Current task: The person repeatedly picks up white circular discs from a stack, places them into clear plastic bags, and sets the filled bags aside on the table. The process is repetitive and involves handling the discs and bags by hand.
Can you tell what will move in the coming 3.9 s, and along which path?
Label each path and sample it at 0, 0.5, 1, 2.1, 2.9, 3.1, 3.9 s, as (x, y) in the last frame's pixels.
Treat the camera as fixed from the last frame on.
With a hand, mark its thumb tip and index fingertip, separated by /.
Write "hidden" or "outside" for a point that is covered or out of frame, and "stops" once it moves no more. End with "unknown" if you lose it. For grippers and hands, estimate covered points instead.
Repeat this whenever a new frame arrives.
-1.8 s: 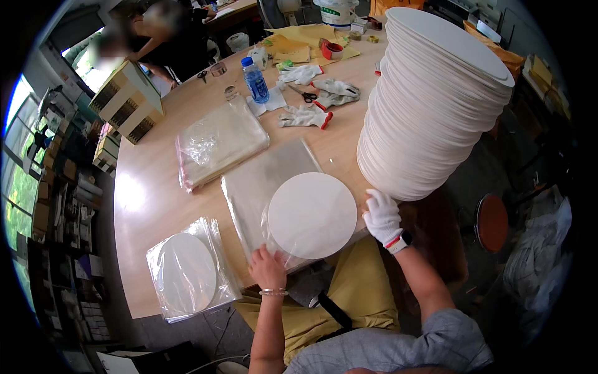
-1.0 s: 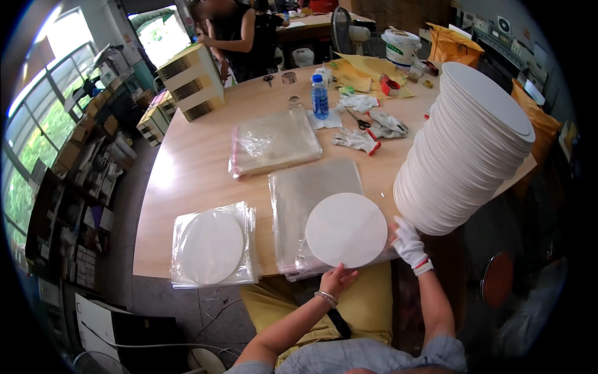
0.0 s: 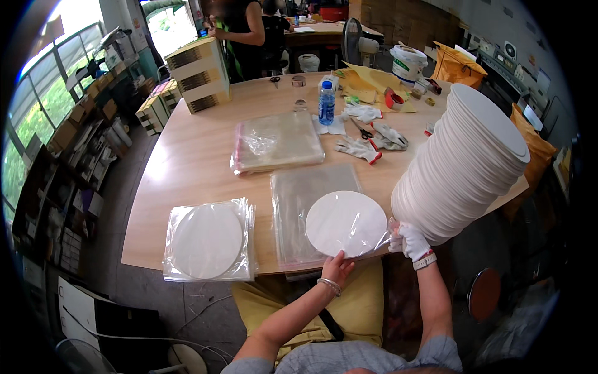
white circular disc: (347, 224) (304, 219) (207, 238) stops
clear plastic bag: (347, 226) (304, 221) (207, 240) stops
white circular disc: (490, 121) (490, 121) (490, 121) (488, 117) (416, 187) (357, 207) (330, 233)
left hand: (342, 251)/(342, 250) (293, 260)/(288, 261) (202, 266)/(168, 249) (323, 249)/(320, 230) (383, 220)/(383, 204) (317, 228)/(321, 221) (298, 236)/(294, 221)
right hand: (398, 228)/(394, 228) (354, 241)/(347, 232) (243, 244)/(241, 240) (514, 149)/(506, 139) (438, 260)/(440, 242) (409, 215)/(419, 193) (377, 246)/(381, 243)

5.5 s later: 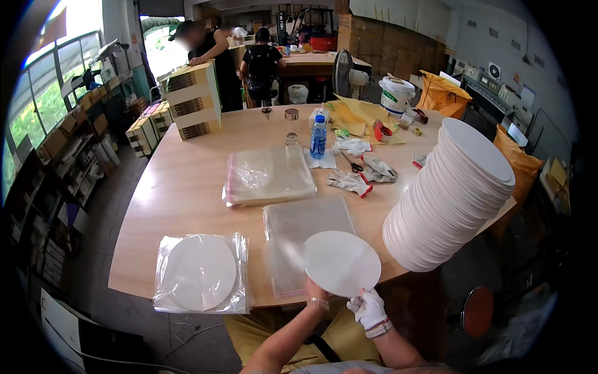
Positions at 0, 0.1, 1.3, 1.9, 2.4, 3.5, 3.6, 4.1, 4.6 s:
left hand: (325, 268)/(325, 265) (327, 279)/(327, 276) (298, 309)/(307, 315) (291, 316)/(303, 315) (283, 315)/(296, 320) (286, 292)/(285, 297) (287, 288)/(284, 294) (289, 286)/(281, 289) (318, 296)/(314, 274)
right hand: (361, 293)/(362, 286) (362, 296)/(362, 289) (376, 281)/(376, 279) (301, 324)/(303, 320) (410, 320)/(419, 304) (380, 275)/(382, 276) (378, 272)/(383, 275) (373, 272)/(380, 275) (401, 289)/(404, 289)

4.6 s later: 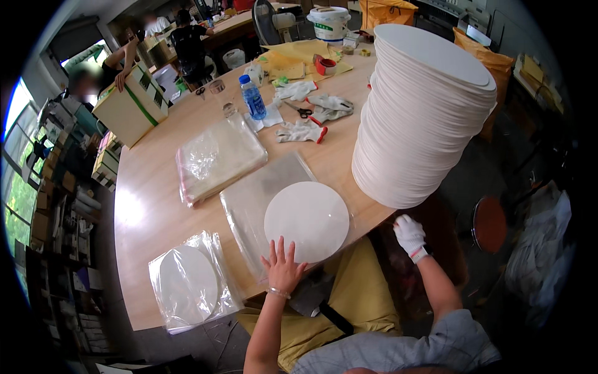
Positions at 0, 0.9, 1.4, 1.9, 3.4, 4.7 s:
white circular disc: (306, 223) (306, 225) (300, 227) (172, 286) (178, 297) (178, 297)
clear plastic bag: (306, 223) (306, 225) (300, 229) (182, 280) (176, 303) (176, 303)
left hand: (307, 265)/(294, 244) (324, 262)/(330, 258) (301, 244)/(296, 239) (198, 308)/(177, 306) (228, 281)/(225, 275) (269, 323)/(262, 309)
right hand: (396, 228)/(399, 227) (360, 229)/(361, 231) (358, 213)/(356, 211) (229, 268)/(224, 258) (457, 79)/(451, 70) (470, 74)/(457, 63)

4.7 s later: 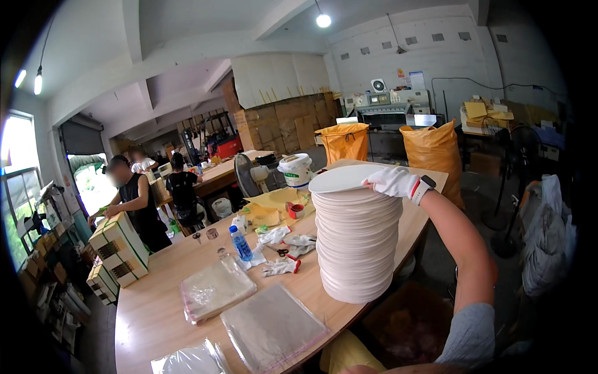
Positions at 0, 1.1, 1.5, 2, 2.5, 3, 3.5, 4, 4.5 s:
white circular disc: (349, 179) (287, 329) (279, 335) (295, 329) (343, 357) (309, 337) (312, 338) (285, 329) (284, 330)
clear plastic bag: (273, 328) (273, 328) (273, 328) (273, 328) (274, 327) (279, 335) (289, 337) (288, 335) (282, 334)
left hand: outside (256, 355)/(252, 344) (257, 355)/(245, 351) (266, 351)/(252, 340) (285, 352)/(282, 349) (271, 351)/(271, 351) (325, 356)/(320, 352) (319, 369)/(321, 367) outside
right hand: (375, 185)/(366, 183) (318, 318)/(320, 309) (308, 323)/(305, 319) (338, 327)/(336, 328) (381, 348)/(374, 350) (341, 346)/(339, 345) (341, 352)/(339, 349) (313, 348)/(309, 350) (317, 351)/(313, 358)

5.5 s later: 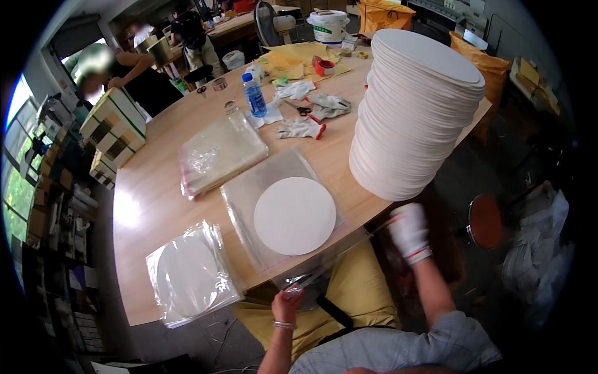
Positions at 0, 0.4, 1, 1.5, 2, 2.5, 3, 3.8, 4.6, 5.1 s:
white circular disc: (295, 216) (295, 216) (305, 217) (305, 221) (303, 222) (302, 227) (310, 239) (175, 280) stops
clear plastic bag: (297, 227) (302, 224) (312, 219) (308, 219) (303, 220) (300, 231) (306, 246) (175, 283) (171, 282) (171, 282)
left hand: (282, 290)/(293, 286) (276, 291)/(291, 287) (283, 283)/(285, 283) (270, 269)/(271, 275) (274, 266)/(268, 271) (318, 280)/(315, 275) (315, 268)/(318, 263) (194, 302)/(162, 306) (295, 271)/(284, 252) (297, 254)/(292, 243)
right hand: (398, 235)/(400, 235) (387, 246)/(389, 228) (366, 231)/(366, 230) (354, 215)/(360, 217) (352, 216)/(362, 220) (353, 214)/(362, 215) (371, 228)/(371, 219) (225, 270)/(221, 265) (458, 109)/(453, 98) (475, 81)/(467, 73)

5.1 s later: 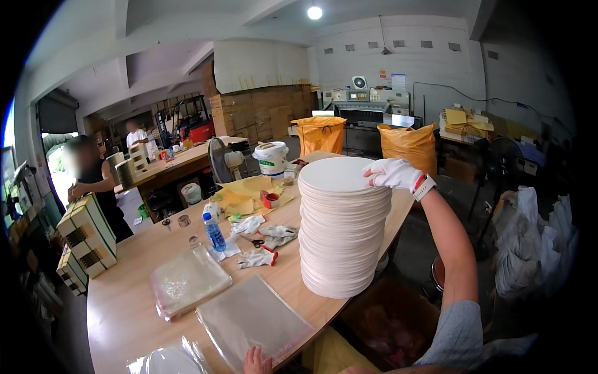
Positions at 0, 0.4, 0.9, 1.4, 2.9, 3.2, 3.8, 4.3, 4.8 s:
white circular disc: (343, 174) (343, 175) (339, 174) (341, 171) (287, 317) (339, 341) (289, 334) (285, 331) (269, 321)
clear plastic bag: (253, 324) (253, 324) (253, 324) (253, 324) (253, 324) (253, 326) (263, 335) (268, 335) (275, 328)
left hand: (272, 361)/(265, 353) (270, 371)/(263, 363) (280, 373)/(273, 364) (322, 323)/(323, 313) (249, 345)/(241, 337) (259, 351)/(258, 350) (246, 351)/(245, 350) (297, 350)/(294, 345) (302, 364)/(303, 361)
right hand: (373, 181)/(367, 176) (383, 182)/(372, 178) (381, 179)/(372, 176) (381, 179)/(379, 178) (330, 311)/(326, 309) (372, 329)/(366, 329) (321, 345)/(320, 344) (309, 343)/(308, 340) (299, 340)/(295, 341)

